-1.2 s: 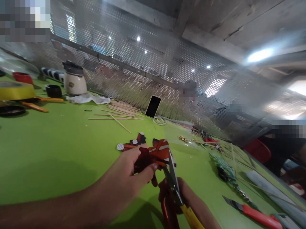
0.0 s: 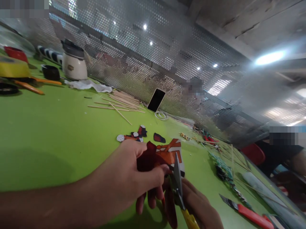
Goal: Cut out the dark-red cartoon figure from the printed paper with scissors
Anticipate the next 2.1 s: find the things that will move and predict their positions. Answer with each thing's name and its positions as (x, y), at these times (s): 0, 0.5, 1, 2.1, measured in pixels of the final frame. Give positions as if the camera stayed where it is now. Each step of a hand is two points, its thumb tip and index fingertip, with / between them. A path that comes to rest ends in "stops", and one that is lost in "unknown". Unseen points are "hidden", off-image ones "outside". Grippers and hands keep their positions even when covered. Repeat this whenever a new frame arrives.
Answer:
left hand: (169, 173)/(166, 181) (171, 175)/(165, 184) (175, 177)/(164, 190) (174, 180)/(166, 195)
right hand: (174, 181)/(157, 188) (172, 186)/(154, 186) (169, 181)/(158, 192) outside/(154, 184)

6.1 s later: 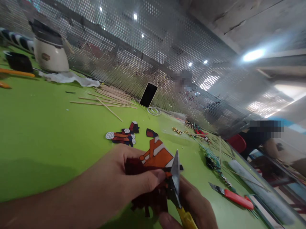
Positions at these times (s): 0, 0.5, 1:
dark-red and orange printed paper figure: (153, 168) (163, 183) (161, 191)
left hand: (168, 180)/(160, 183) (185, 169)/(161, 190) (177, 181)/(158, 199)
right hand: (155, 212)/(156, 175) (153, 189)/(150, 189) unknown

